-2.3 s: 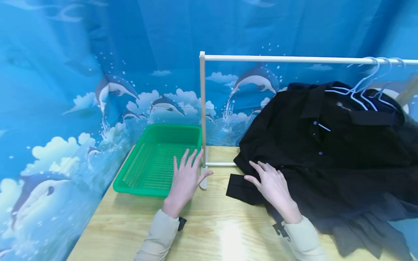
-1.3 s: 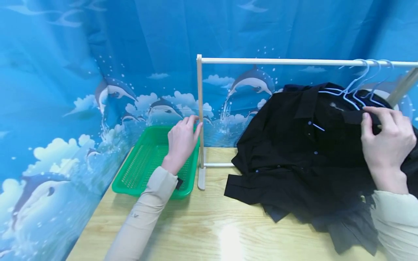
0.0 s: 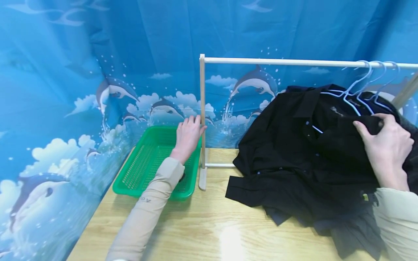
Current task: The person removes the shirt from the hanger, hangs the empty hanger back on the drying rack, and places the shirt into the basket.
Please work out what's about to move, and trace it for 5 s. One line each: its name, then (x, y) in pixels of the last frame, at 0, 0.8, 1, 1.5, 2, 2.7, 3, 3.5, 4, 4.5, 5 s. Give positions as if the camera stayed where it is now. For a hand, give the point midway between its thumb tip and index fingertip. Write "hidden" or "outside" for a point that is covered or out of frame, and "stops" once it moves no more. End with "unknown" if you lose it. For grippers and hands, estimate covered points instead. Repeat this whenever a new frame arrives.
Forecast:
black shirt: (312, 154) (310, 152) (309, 149) (299, 156) (288, 166) (279, 177) (276, 179) (270, 176) (259, 171) (250, 177) (244, 182)
light blue wire hanger: (343, 102) (339, 99) (339, 95) (321, 108) (299, 127) (282, 144) (277, 146) (275, 144) (252, 133) (241, 147) (236, 155)
left hand: (203, 124) (203, 124) (203, 123) (203, 123) (203, 123) (204, 125) (224, 131) (221, 141) (202, 139) (189, 156) (183, 169)
right hand: (370, 118) (367, 113) (368, 110) (353, 120) (334, 134) (314, 151) (308, 153) (305, 150) (293, 143) (279, 152) (271, 159)

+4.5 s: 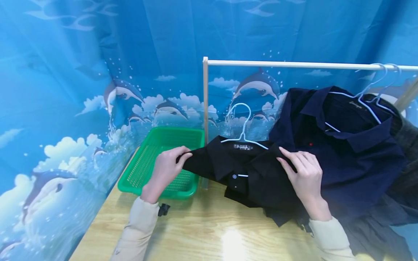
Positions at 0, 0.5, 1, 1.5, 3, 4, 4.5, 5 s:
black shirt: (251, 178) (245, 182) (247, 182) (249, 183) (253, 185) (251, 185) (252, 190) (252, 190)
light blue wire hanger: (242, 148) (237, 156) (240, 155) (239, 156) (244, 156) (239, 153) (246, 161) (246, 164)
left hand: (191, 155) (186, 168) (190, 165) (207, 160) (217, 156) (211, 153) (219, 158) (218, 158)
right hand: (279, 153) (272, 160) (275, 162) (274, 162) (284, 157) (304, 160) (269, 164) (269, 168)

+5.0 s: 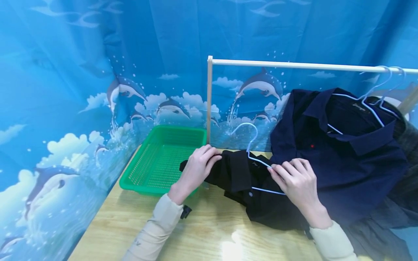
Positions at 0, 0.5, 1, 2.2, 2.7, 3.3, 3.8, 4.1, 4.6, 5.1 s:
black shirt: (255, 190) (254, 188) (257, 188) (259, 193) (258, 192) (258, 192) (258, 194) (257, 193) (251, 191) (242, 191)
light blue wire hanger: (249, 164) (266, 160) (302, 156) (282, 102) (275, 109) stops
left hand: (221, 157) (212, 156) (205, 157) (212, 162) (212, 164) (222, 162) (243, 180) (241, 197) (240, 198) (233, 195)
right hand: (272, 168) (291, 163) (331, 163) (303, 109) (294, 113) (280, 145) (280, 177) (282, 198) (272, 185) (247, 191)

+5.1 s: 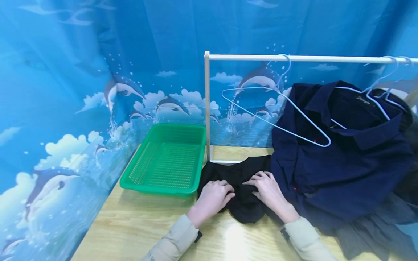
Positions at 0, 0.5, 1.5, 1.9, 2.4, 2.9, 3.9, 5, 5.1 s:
black shirt: (243, 188) (242, 189) (248, 193) (247, 190) (245, 193) (241, 194) (239, 195) (198, 148) (188, 143)
left hand: (234, 193) (236, 188) (239, 194) (238, 191) (234, 188) (231, 189) (236, 188) (192, 139) (182, 134)
right hand: (248, 188) (246, 197) (265, 160) (259, 157) (251, 202) (246, 198) (246, 190) (204, 142) (195, 136)

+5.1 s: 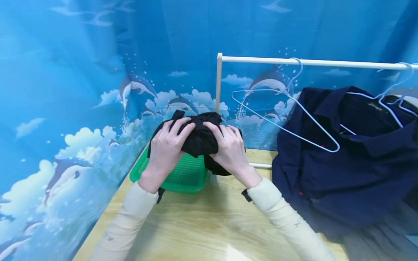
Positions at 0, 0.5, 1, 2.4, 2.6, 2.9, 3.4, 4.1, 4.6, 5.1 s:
black shirt: (199, 140) (178, 143) (177, 164) (174, 158) stops
left hand: (192, 132) (174, 137) (170, 165) (196, 157) (199, 156) (206, 153) (213, 142) (216, 124) stops
right hand: (204, 135) (184, 139) (184, 161) (217, 155) (225, 155) (240, 154) (277, 137) (343, 117) (403, 112) outside

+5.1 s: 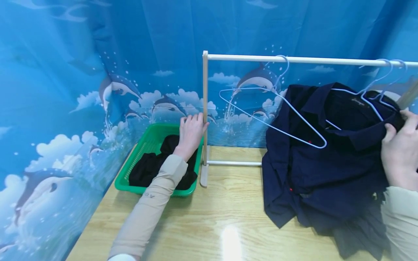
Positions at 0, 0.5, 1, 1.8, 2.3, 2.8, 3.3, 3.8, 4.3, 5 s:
navy blue shirt: (329, 156) (327, 156) (321, 158) (315, 161) (311, 173) (307, 178) (306, 179) (300, 181) (291, 179) (284, 179)
light blue wire hanger: (360, 102) (358, 102) (350, 103) (339, 117) (334, 142) (326, 160) (320, 161) (305, 161) (286, 162) (275, 163)
right hand: (401, 116) (389, 125) (380, 122) (368, 139) (363, 165) (356, 182) (352, 183) (338, 181) (318, 179) (309, 177)

